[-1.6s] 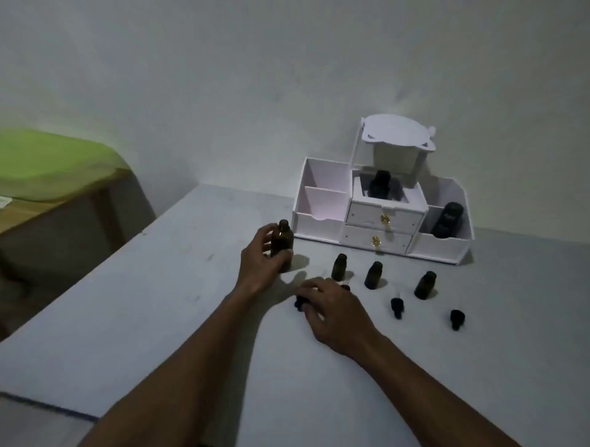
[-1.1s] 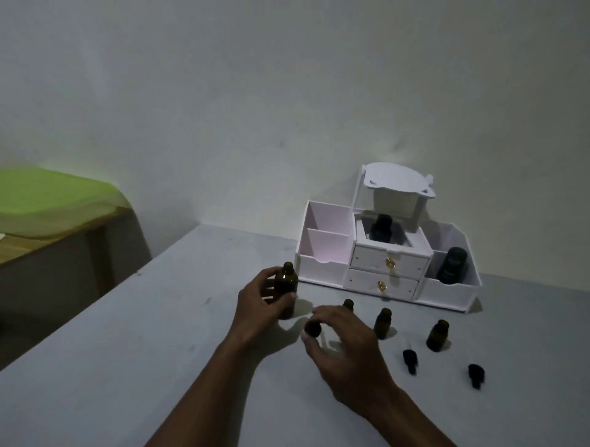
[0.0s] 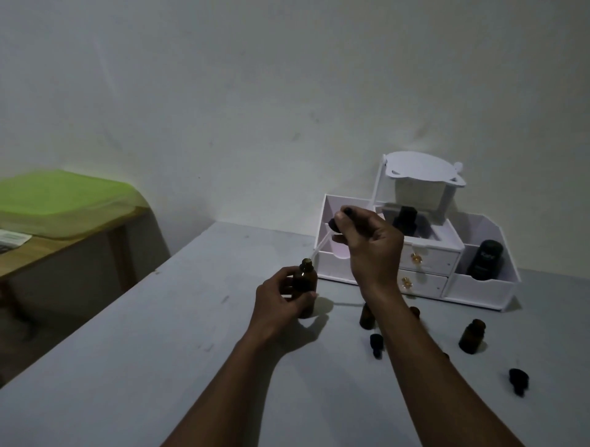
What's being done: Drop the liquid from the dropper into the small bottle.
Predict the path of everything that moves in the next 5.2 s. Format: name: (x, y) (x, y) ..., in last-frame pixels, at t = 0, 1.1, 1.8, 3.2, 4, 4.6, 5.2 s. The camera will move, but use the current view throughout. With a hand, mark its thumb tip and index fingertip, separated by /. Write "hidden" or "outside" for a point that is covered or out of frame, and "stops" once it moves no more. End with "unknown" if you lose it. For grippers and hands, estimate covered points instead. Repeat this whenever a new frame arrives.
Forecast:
large black-capped glass dropper: (336, 224) (307, 264) (332, 185) (389, 250) (389, 253) (385, 251) (365, 200)
left hand: (320, 294)/(307, 268) (321, 294)/(307, 272) (315, 295)/(306, 268) (378, 318)/(373, 299) (376, 315)/(372, 300) (377, 319)/(369, 297) (299, 256)/(290, 239)
right hand: (341, 216)/(342, 209) (305, 249)/(305, 247) (333, 172)/(334, 171) (386, 238)/(386, 235) (387, 240)/(385, 240) (381, 239)/(381, 237) (371, 190)/(370, 185)

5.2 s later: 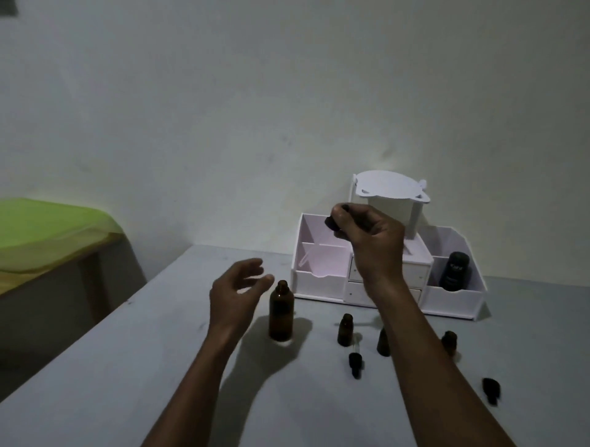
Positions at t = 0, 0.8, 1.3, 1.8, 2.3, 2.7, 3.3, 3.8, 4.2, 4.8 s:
large black-capped glass dropper: (333, 222) (283, 276) (282, 284) (282, 285) (285, 245) (339, 212) (363, 260) (355, 268) stops
left hand: (274, 278)/(265, 262) (283, 323)/(283, 297) (285, 321)/(283, 298) (285, 323)/(283, 298) (284, 323)/(282, 297) (295, 287)/(291, 280) (364, 337)/(352, 314) (355, 336)/(351, 316) stops
right hand: (338, 212)/(337, 208) (279, 264)/(280, 262) (279, 271)/(279, 270) (278, 270)/(278, 270) (281, 234)/(283, 234) (340, 196)/(340, 198) (359, 247)/(360, 246) (351, 256)/(351, 256) (350, 257)/(350, 260) (347, 258)/(346, 257)

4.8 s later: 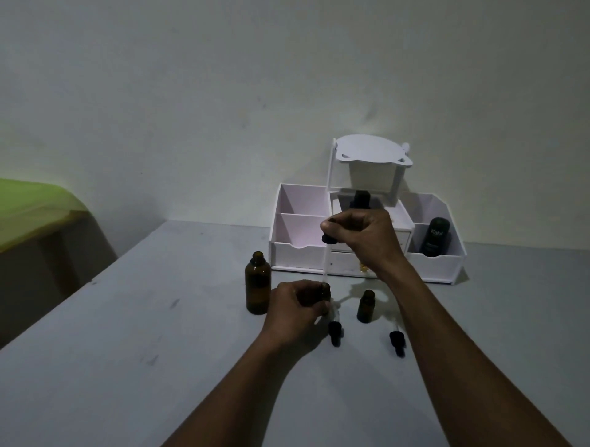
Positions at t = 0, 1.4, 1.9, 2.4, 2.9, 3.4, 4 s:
large black-capped glass dropper: (330, 237) (268, 212) (258, 251) (257, 256) (260, 211) (324, 198) (337, 226)
left hand: (333, 306)/(330, 287) (253, 297)/(255, 271) (259, 295)/(256, 270) (260, 293)/(255, 269) (258, 297)/(255, 271) (276, 266)/(276, 258) (336, 311)/(323, 283)
right hand: (325, 225)/(325, 224) (266, 200)/(268, 198) (252, 239)/(254, 237) (251, 241)/(252, 241) (256, 197)/(259, 199) (320, 182)/(321, 179) (331, 212)/(332, 209)

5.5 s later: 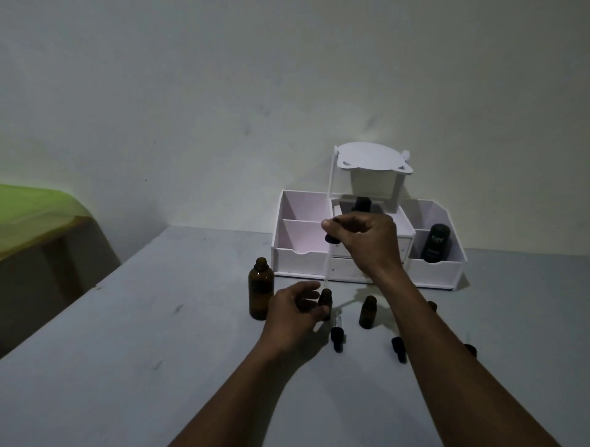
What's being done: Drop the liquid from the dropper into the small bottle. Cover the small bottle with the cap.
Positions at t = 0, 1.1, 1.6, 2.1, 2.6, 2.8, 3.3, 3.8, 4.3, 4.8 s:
large black-capped glass dropper: (333, 237) (274, 225) (260, 261) stops
small black dropper cap: (337, 337) (337, 337) (337, 337) (337, 340) (336, 339) (347, 272) (335, 271) (326, 287) stops
left hand: (331, 309)/(321, 283) (262, 302)/(258, 273) (264, 296)/(252, 266) (315, 299)/(317, 284) (328, 315)/(322, 286) (332, 316)/(325, 289) (329, 308)/(329, 293) stops
right hand: (327, 222)/(328, 223) (269, 213)/(274, 208) (252, 250)/(263, 235) (344, 345)/(325, 333) (331, 344)/(320, 336) (348, 275)/(344, 258) (337, 268)/(333, 256) (322, 282)/(321, 273) (322, 288)/(323, 269) (321, 290)/(323, 272)

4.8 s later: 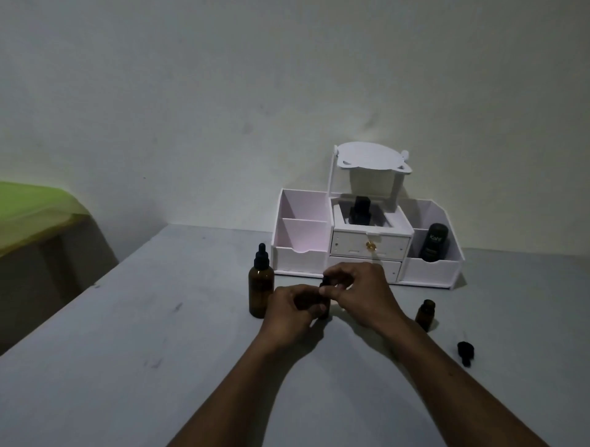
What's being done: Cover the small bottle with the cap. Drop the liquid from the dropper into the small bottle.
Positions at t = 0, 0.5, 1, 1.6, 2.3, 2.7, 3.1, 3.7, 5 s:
left hand: (326, 308)/(330, 294) (325, 308)/(330, 294) (326, 309)/(331, 296) (325, 307)/(330, 294) (324, 309)/(329, 296) (325, 316)/(316, 289) (261, 314)/(259, 301) (271, 300)/(262, 275) (271, 296)/(260, 274)
right hand: (321, 288)/(323, 270) (318, 287)/(318, 264) (322, 290)/(319, 275) (323, 290)/(317, 271) (323, 289)/(319, 274) (320, 289)/(317, 265) (298, 244)/(298, 228) (259, 246)/(260, 241) (260, 243)/(256, 241)

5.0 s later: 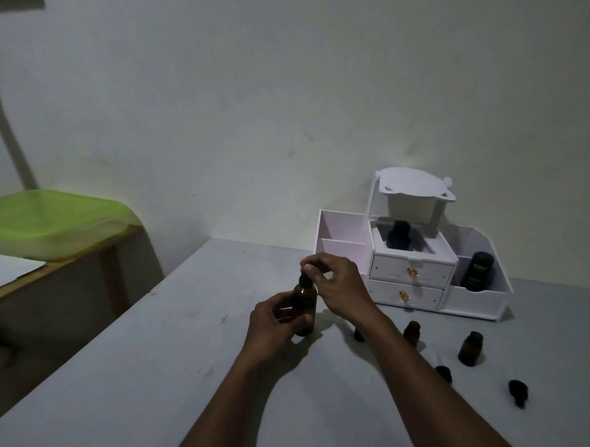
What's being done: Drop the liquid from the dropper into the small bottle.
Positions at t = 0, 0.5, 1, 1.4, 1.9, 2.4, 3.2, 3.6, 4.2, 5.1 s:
large black-capped glass dropper: (306, 278) (307, 276) (336, 218) (409, 232) (446, 276) (435, 282) (437, 276) (405, 245) (332, 240) (307, 280)
left hand: (315, 316)/(304, 293) (315, 319)/(305, 295) (308, 308)/(282, 280) (395, 344)/(390, 328) (431, 347)/(403, 313) (421, 341)/(412, 319) (426, 344)/(404, 316) (358, 328)/(352, 312) (311, 317)/(299, 289) (312, 314)/(302, 293)
right hand: (307, 264)/(302, 261) (306, 261)/(303, 260) (336, 204)/(335, 205) (410, 221)/(409, 217) (445, 264)/(446, 259) (434, 269)/(432, 264) (436, 262)/(436, 258) (405, 234)/(406, 226) (333, 232)/(332, 225) (304, 267)/(303, 265)

